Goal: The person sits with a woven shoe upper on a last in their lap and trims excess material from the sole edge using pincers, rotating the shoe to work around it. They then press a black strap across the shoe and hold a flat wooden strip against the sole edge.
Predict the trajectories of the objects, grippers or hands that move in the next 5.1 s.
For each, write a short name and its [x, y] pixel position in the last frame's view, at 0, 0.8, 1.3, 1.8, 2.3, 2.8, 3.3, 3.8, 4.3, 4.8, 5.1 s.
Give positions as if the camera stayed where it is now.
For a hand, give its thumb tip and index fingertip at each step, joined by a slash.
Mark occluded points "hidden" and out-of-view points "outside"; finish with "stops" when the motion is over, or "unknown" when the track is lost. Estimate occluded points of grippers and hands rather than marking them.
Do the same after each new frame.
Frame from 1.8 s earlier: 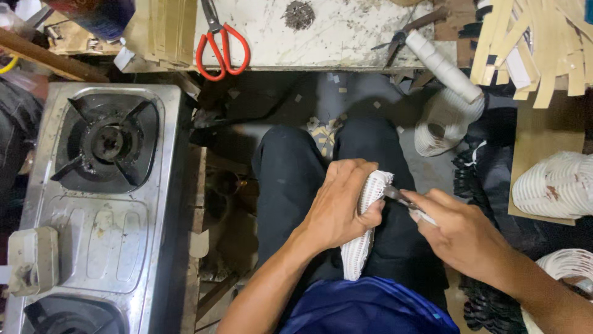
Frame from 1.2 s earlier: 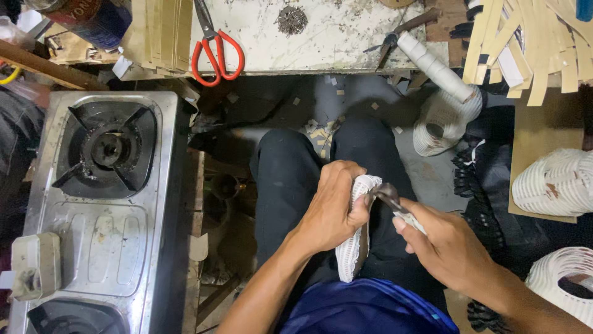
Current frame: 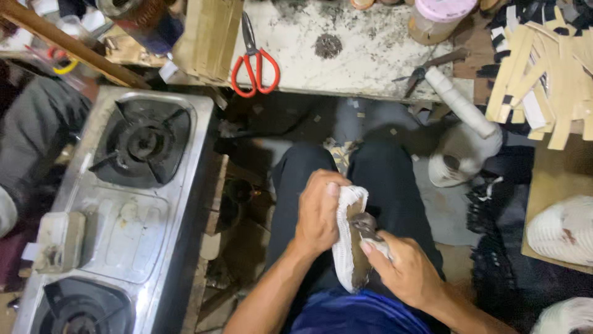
white woven shoe on a last: [350, 238] [330, 214] [318, 213] [320, 215] [320, 220] [321, 223] [321, 224] [316, 220] [328, 207] [318, 197] [316, 196]
pincers with white-wrapped handles: [374, 238] [364, 228] [332, 228] [327, 235] [331, 244] [338, 256] [330, 256] [333, 261] [365, 269] [374, 264] [374, 264]
left hand: [335, 187]/[346, 185] [323, 225]/[322, 201] [309, 221]/[303, 194] [304, 229]/[301, 202] [309, 235]/[309, 215] [315, 239]/[313, 224] [314, 242]/[310, 228] [305, 245]/[303, 228] [273, 215]/[284, 205] [274, 206]/[282, 196] [275, 204]/[284, 196]
right hand: [368, 246]/[372, 250] [362, 244]/[353, 220] [337, 240]/[331, 207] [333, 249]/[326, 215] [338, 260]/[334, 226] [334, 272]/[332, 254] [332, 274]/[332, 240] [332, 277]/[324, 270] [362, 278]/[359, 255] [287, 213]/[273, 205] [284, 216]/[273, 206]

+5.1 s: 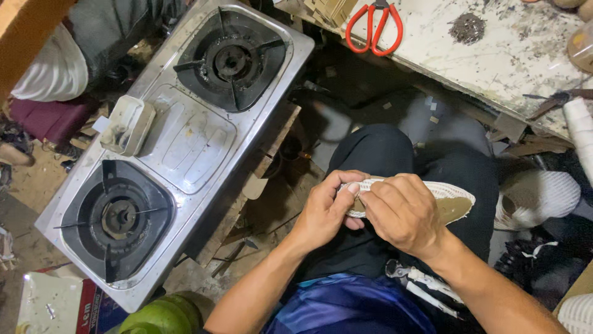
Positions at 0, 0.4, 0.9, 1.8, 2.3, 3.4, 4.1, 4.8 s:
white woven shoe on a last: [408, 198] [407, 199] [418, 203] [434, 189] [437, 189] [439, 188] [438, 190] [448, 184]
hammer with white-wrapped handle: [581, 130] [581, 130] [581, 130] [583, 124] [447, 228] [431, 220] [427, 222] [415, 221]
left hand: [355, 186]/[363, 181] [356, 188]/[360, 185] [360, 189]/[365, 186] [384, 173]/[386, 165] [385, 173]/[386, 166] [391, 199]/[391, 157] [388, 197]/[389, 156] [400, 192]/[404, 146]
right hand: [366, 203]/[363, 189] [380, 213]/[385, 197] [379, 209]/[376, 198] [568, 137]/outside [447, 245]/[443, 239] [414, 239]/[426, 212] [416, 234]/[426, 216] [425, 241]/[437, 219]

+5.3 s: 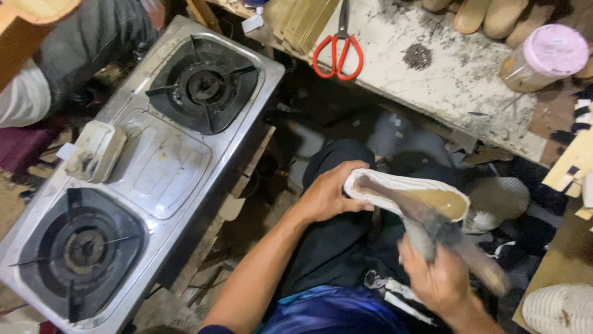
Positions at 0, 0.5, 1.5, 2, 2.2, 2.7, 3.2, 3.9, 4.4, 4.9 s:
white woven shoe on a last: [407, 197] [407, 198] [420, 196] [361, 180] [355, 184] [354, 180] [348, 180] [356, 174] [366, 173] [364, 175]
hammer with white-wrapped handle: [424, 236] [416, 239] [511, 253] [505, 151] [506, 141] [512, 153] stops
left hand: [366, 208]/[365, 166] [368, 208]/[366, 165] [377, 209]/[396, 171] [337, 165]/[380, 184] [330, 169]/[373, 183] [328, 162]/[375, 173] [321, 165]/[364, 168] [348, 179]/[371, 176] [363, 200]/[369, 179] [363, 196]/[369, 179]
right hand: [398, 236]/[399, 221] [406, 250]/[418, 235] [494, 262]/[495, 255] [499, 171]/[512, 156] [497, 165]/[510, 147] outside outside [400, 301]/[401, 286] [395, 303]/[376, 277] [399, 301]/[377, 273]

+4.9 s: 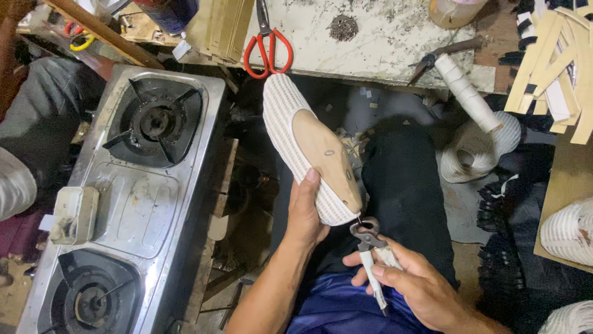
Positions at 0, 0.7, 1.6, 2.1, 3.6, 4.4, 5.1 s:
white woven shoe on a last: [311, 151] [307, 155] [270, 151] [314, 181] [413, 232] stops
pincers with white-wrapped handles: [373, 255] [373, 244] [388, 189] [378, 9] [414, 43] stops
white strap with buckle and black tip: hidden hidden hidden hidden hidden [550, 64] [415, 215]
left hand: [312, 172]/[323, 153] [307, 164]/[329, 153] [268, 171]/[304, 164] [285, 210]/[336, 200] [406, 269]/[383, 216] [388, 226]/[383, 196] [369, 198]/[382, 203]
right hand: [378, 264]/[357, 242] [376, 253]/[362, 234] [389, 208]/[384, 205] [388, 35]/[395, 2] [539, 56]/[544, 58] [589, 82]/[565, 72] [460, 223]/[446, 216]

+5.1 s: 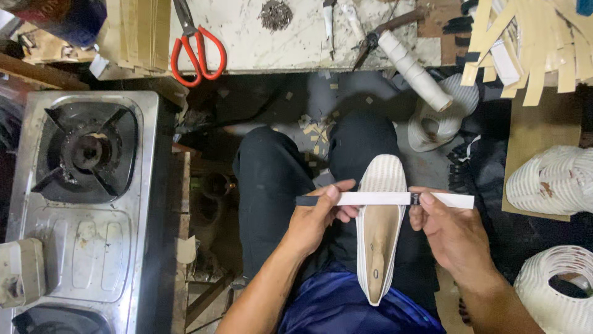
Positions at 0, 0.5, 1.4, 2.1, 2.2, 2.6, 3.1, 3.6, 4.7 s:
white woven shoe on a last: [381, 227] [381, 227] [381, 227] [381, 227] [381, 227] [381, 227] [374, 227] [356, 230] [315, 271]
white strap with buckle and black tip: [385, 199] [379, 221] [378, 225] [382, 230] [380, 231] [374, 230] [376, 227] [353, 236] [284, 302]
left hand: [336, 191]/[351, 192] [339, 218]/[343, 231] [317, 235]/[362, 214] [343, 223]/[351, 238] [345, 227]/[349, 235] [345, 229]/[346, 236] [351, 232]/[352, 238] [340, 232]/[343, 233] [290, 265]/[310, 266]
right hand: [429, 199]/[415, 194] [426, 228]/[417, 230] [402, 212]/[404, 205] [432, 244]/[431, 241] [428, 248]/[425, 248] [412, 256]/[409, 254] [407, 250]/[407, 248] [383, 254]/[382, 252] [337, 305]/[330, 308]

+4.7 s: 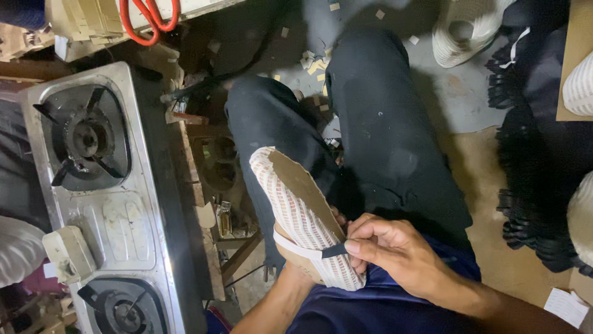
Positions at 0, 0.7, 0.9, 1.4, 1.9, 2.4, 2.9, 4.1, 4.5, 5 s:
white woven shoe on a last: [304, 218] [305, 219] [302, 224] [323, 183] [384, 141] [396, 140] [404, 121] [297, 112] [296, 114] [302, 118]
white strap with buckle and black tip: [298, 250] [300, 254] [300, 261] [322, 226] [396, 147] [409, 153] [405, 167] [282, 119] [283, 124] [287, 118]
left hand: [301, 212]/[322, 211] [307, 214]/[326, 211] [309, 219]/[325, 215] [306, 199]/[310, 189] [352, 175]/[354, 181] [362, 175]/[355, 187] [361, 183]/[364, 141] [299, 156]/[277, 110] [303, 158]/[278, 115] [304, 154]/[279, 112]
right hand: [354, 247]/[347, 250] [352, 248]/[353, 252] [352, 254]/[353, 256] [374, 207]/[374, 191] [407, 164]/[391, 142] [426, 168]/[405, 146] [409, 172]/[400, 139] [295, 149]/[291, 141] [296, 150]/[290, 143] [316, 120]/[316, 89]

